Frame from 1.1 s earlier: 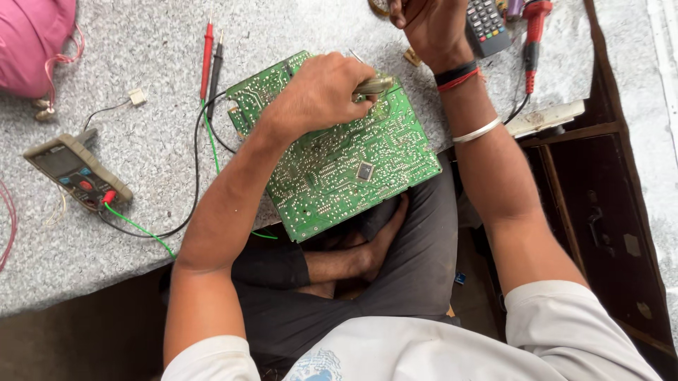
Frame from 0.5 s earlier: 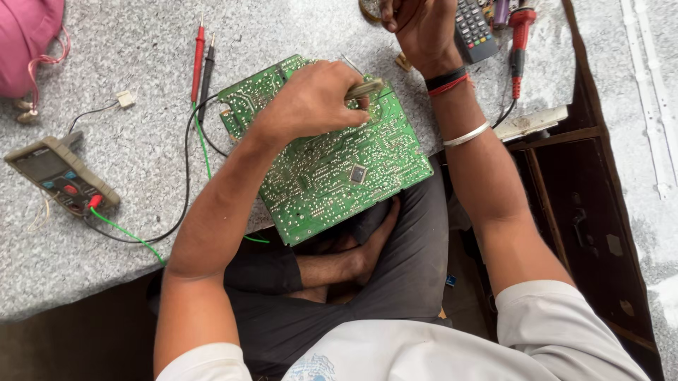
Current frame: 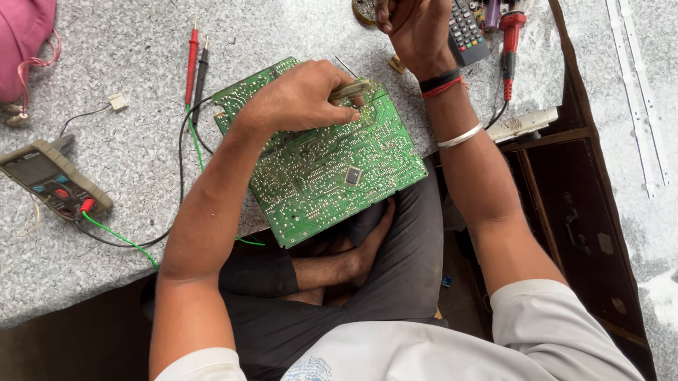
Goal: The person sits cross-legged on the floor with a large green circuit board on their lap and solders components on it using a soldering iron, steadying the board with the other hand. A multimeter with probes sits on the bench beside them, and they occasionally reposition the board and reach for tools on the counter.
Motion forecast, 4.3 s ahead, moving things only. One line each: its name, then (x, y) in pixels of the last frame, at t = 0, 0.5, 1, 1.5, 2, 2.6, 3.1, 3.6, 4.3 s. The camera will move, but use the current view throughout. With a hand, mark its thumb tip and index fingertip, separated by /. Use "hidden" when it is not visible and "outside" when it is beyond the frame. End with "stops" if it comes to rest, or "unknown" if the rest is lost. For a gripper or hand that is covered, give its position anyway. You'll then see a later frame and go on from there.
screwdriver with translucent yellow-green handle: (346, 91) (357, 91) (356, 90) (356, 96) (355, 95) (349, 76) (336, 48) (356, 25) (372, 31)
left hand: (354, 117)/(353, 105) (358, 103)/(349, 98) (361, 105)/(349, 95) (360, 108)/(346, 97) (351, 107)/(340, 99) (353, 85)/(341, 87) (347, 61)/(331, 55) (330, 58)/(319, 49) (360, 62)/(350, 53)
right hand: outside outside outside outside outside outside (362, 53)/(340, 21) outside outside

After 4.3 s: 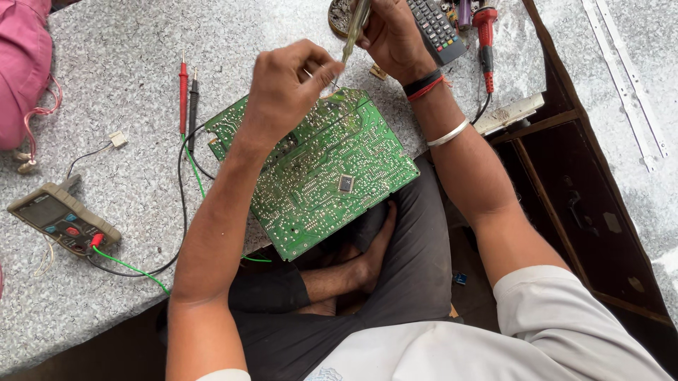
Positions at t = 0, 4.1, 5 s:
screwdriver with translucent yellow-green handle: (351, 40) (358, 72) (364, 68)
left hand: (342, 71)/(331, 63) (351, 96)/(353, 73) (357, 93)/(354, 80)
right hand: outside (384, 46)/(353, 51) (382, 26)/(378, 44)

